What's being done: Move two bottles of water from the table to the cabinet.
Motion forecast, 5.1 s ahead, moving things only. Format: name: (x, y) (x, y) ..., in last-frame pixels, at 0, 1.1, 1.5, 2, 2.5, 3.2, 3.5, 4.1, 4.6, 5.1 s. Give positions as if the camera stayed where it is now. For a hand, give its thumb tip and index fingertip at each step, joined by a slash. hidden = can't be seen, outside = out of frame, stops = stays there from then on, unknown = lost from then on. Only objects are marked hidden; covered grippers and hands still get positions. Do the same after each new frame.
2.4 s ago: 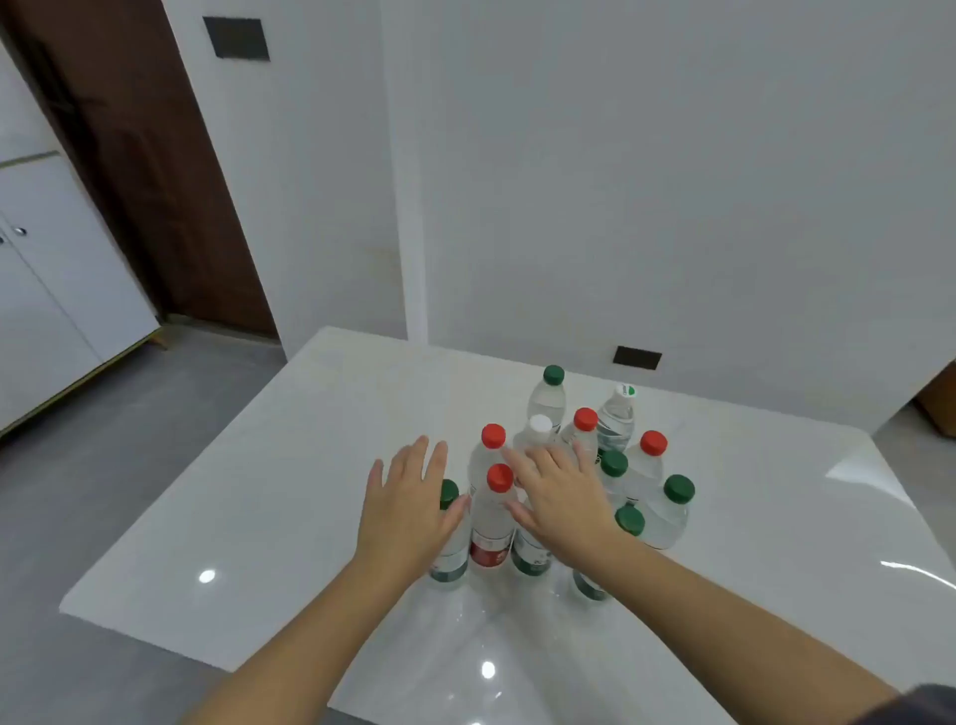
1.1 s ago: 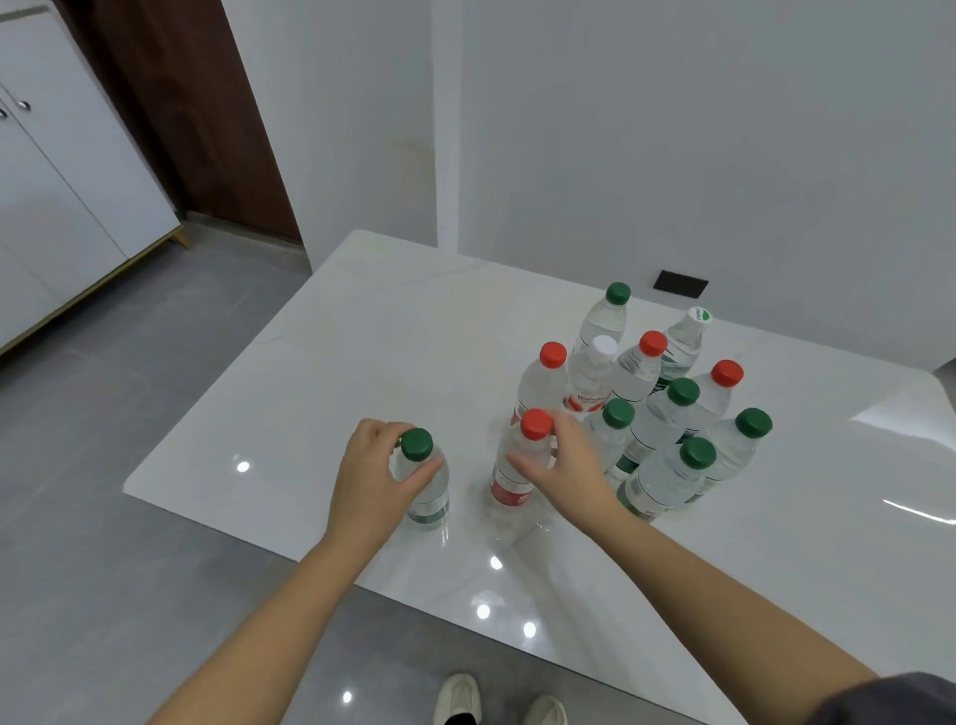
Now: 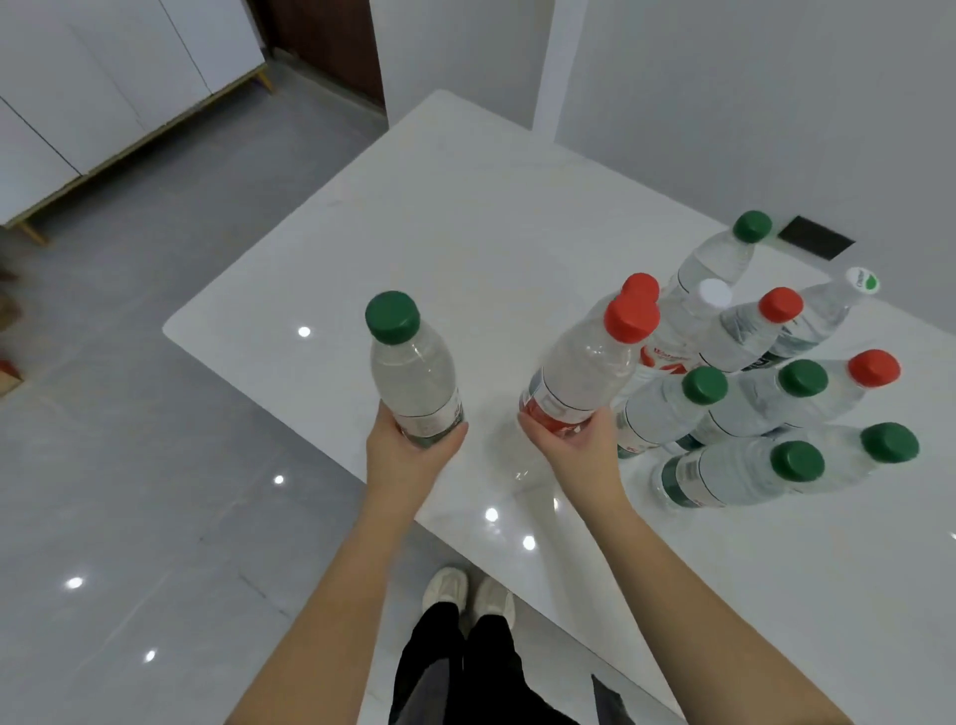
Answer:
green-capped water bottle: (415, 377) outside outside outside outside outside outside outside outside outside
red-capped water bottle: (583, 371) outside outside outside outside outside outside outside outside outside
left hand: (464, 428)/(427, 392) outside outside outside outside outside outside outside outside outside
right hand: (519, 417)/(551, 386) outside outside outside outside outside outside outside outside outside

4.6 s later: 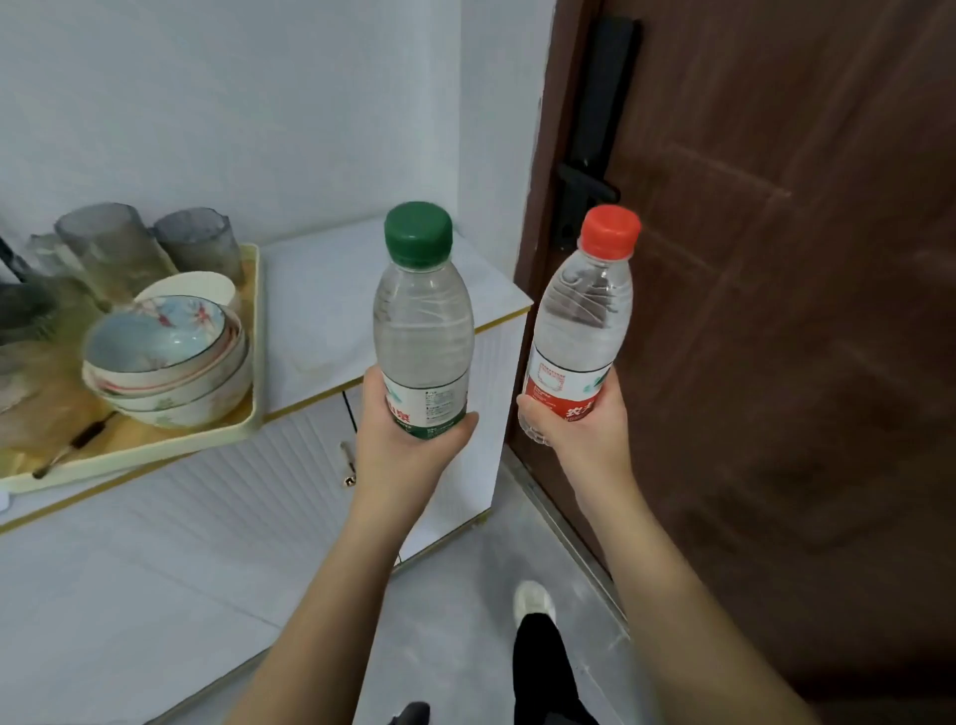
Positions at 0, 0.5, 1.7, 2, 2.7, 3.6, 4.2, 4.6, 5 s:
green-capped water bottle: (424, 332) (440, 231) (411, 224) (402, 196) (394, 153) (389, 143) (405, 126) hidden hidden
red-capped water bottle: (577, 329) (527, 204) (469, 200) (450, 179) (432, 135) (426, 130) (439, 119) hidden hidden
left hand: (475, 417)/(424, 368) (473, 299)/(429, 276) (435, 301)/(404, 272) (426, 267)/(401, 245) (416, 215)/(393, 204) (408, 208)/(382, 197) (406, 299)/(336, 294) (420, 552)/(341, 615) outside
right hand: (518, 402)/(560, 357) (494, 283)/(509, 239) (458, 282)/(471, 244) (442, 254)/(455, 223) (430, 206)/(443, 210) (425, 200)/(434, 201) (406, 300)/(381, 254) (403, 508)/(312, 497) outside

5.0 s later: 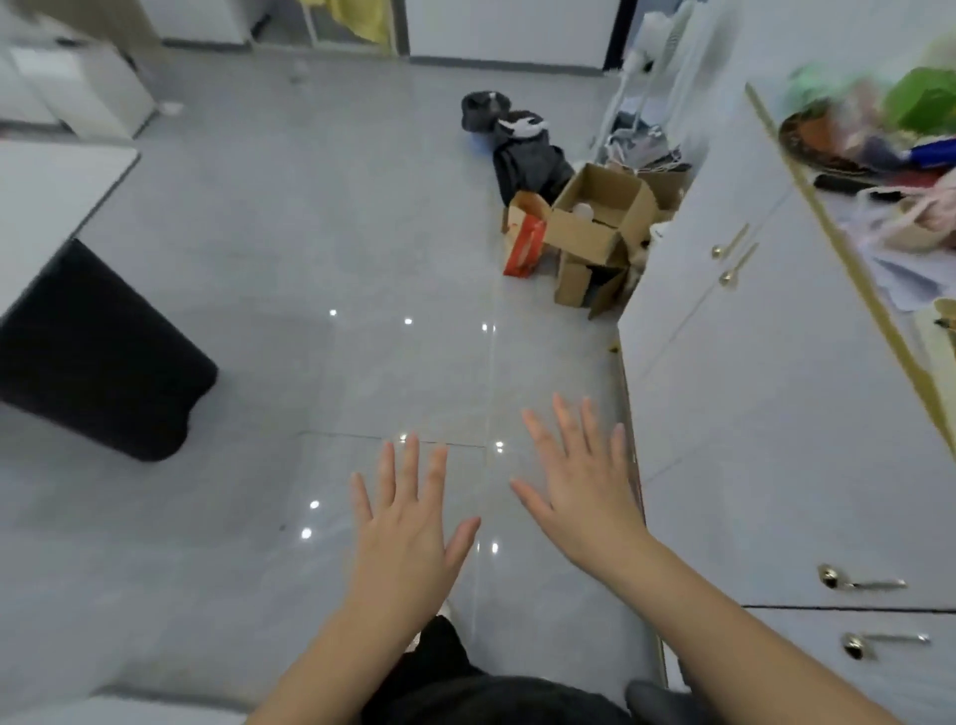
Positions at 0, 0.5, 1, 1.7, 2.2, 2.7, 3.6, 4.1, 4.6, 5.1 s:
left hand: (471, 516)/(432, 468) (284, 493)/(232, 460) (188, 449)/(115, 455) (0, 453)/outside outside outside outside outside outside outside
right hand: (510, 468)/(529, 401) (316, 471)/(316, 405) (198, 440)/(163, 398) (28, 435)/outside outside outside outside outside outside outside

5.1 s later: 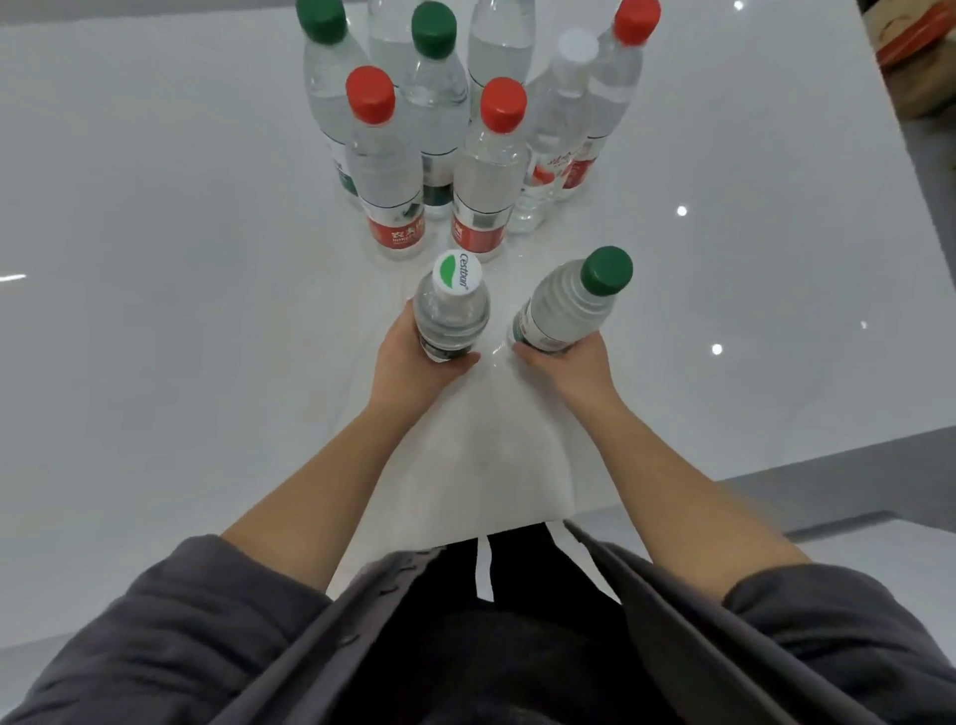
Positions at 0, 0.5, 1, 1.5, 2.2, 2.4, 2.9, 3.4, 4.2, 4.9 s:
white-capped water bottle with dark green label: (451, 309) (581, 457) outside hidden hidden hidden hidden hidden hidden hidden
green-capped water bottle: (566, 306) (705, 520) outside hidden hidden hidden hidden hidden hidden hidden
left hand: (478, 353)/(440, 306) (594, 518)/(576, 462) outside unknown
right hand: (513, 343)/(542, 313) (626, 518)/(648, 504) outside unknown

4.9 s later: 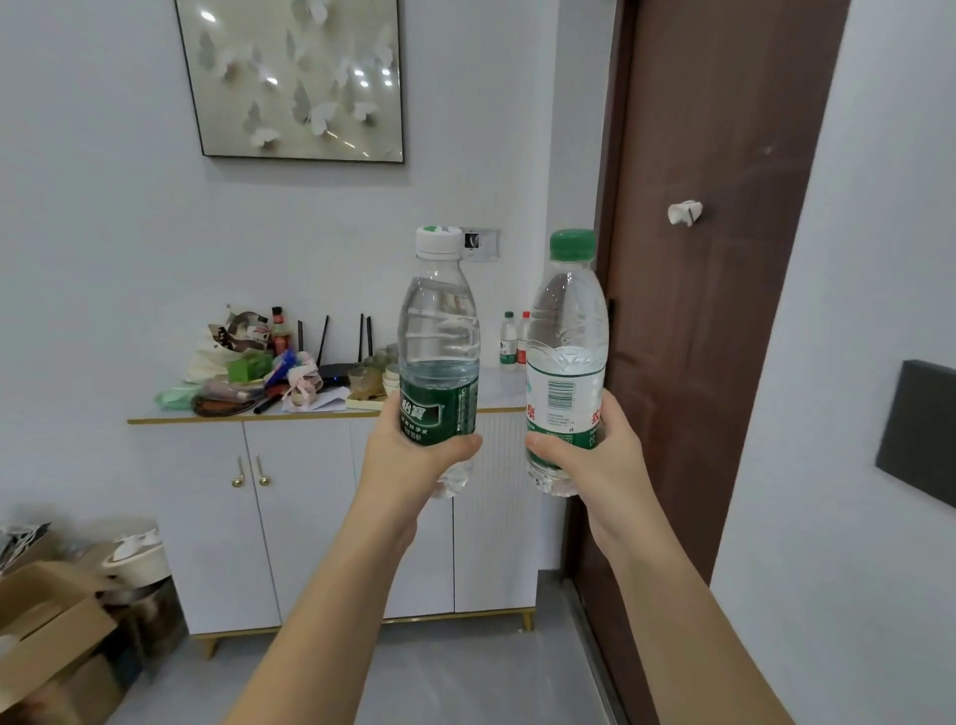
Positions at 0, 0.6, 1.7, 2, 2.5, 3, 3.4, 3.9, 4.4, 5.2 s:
white-capped water bottle with dark green label: (439, 359) (447, 315) (474, 310) (475, 344) (467, 381) (470, 379) (473, 368) (469, 359) stops
green-capped water bottle: (566, 363) (533, 319) (531, 326) (523, 355) (505, 390) (507, 391) (499, 379) (492, 368) (491, 367) (484, 365)
left hand: (482, 438)/(447, 385) (478, 350)/(458, 325) (479, 326)/(468, 310) (488, 348)/(478, 335) (486, 374)/(472, 361) (486, 377)/(472, 364) (486, 372)/(473, 363) (481, 364)/(468, 357) (480, 363)/(468, 357) (484, 386)/(461, 372)
right hand: (525, 439)/(553, 383) (501, 349)/(515, 318) (492, 329)/(505, 311) (499, 350)/(510, 335) (495, 374)/(504, 364) (498, 379)/(506, 367) (493, 371)/(503, 361) (492, 364)/(501, 364) (491, 361)/(498, 364) (496, 379)/(498, 369)

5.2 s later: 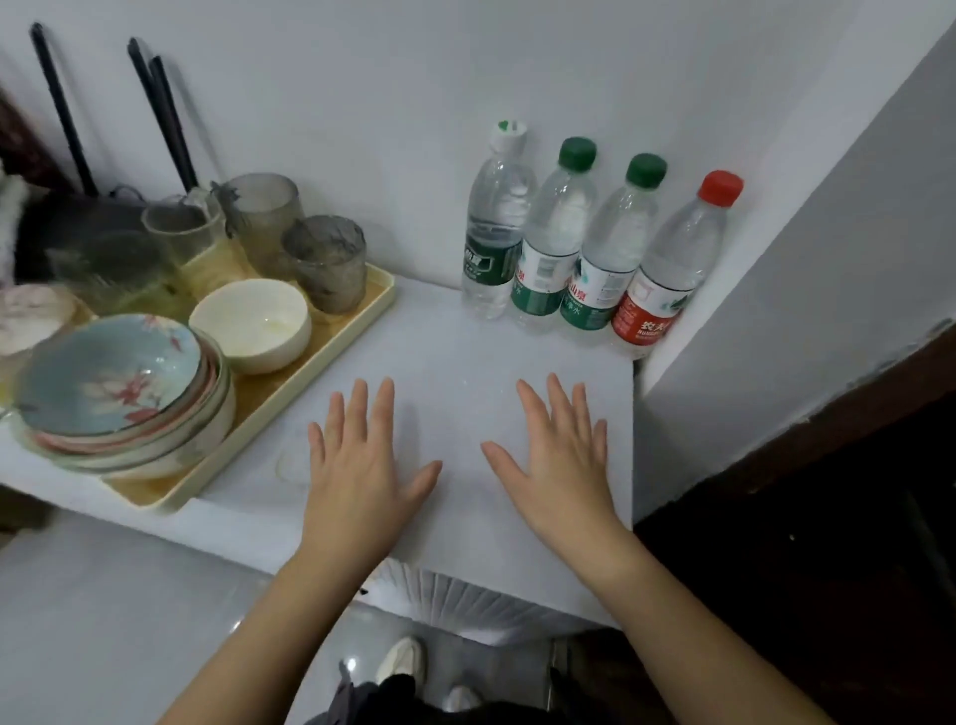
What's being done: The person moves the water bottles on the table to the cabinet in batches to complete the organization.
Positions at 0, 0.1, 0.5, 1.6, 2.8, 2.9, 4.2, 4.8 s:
left hand: (439, 450)/(382, 371) (423, 502)/(349, 427) outside outside unknown
right hand: (488, 435)/(522, 375) (455, 475)/(482, 402) outside/(259, 642) outside unknown

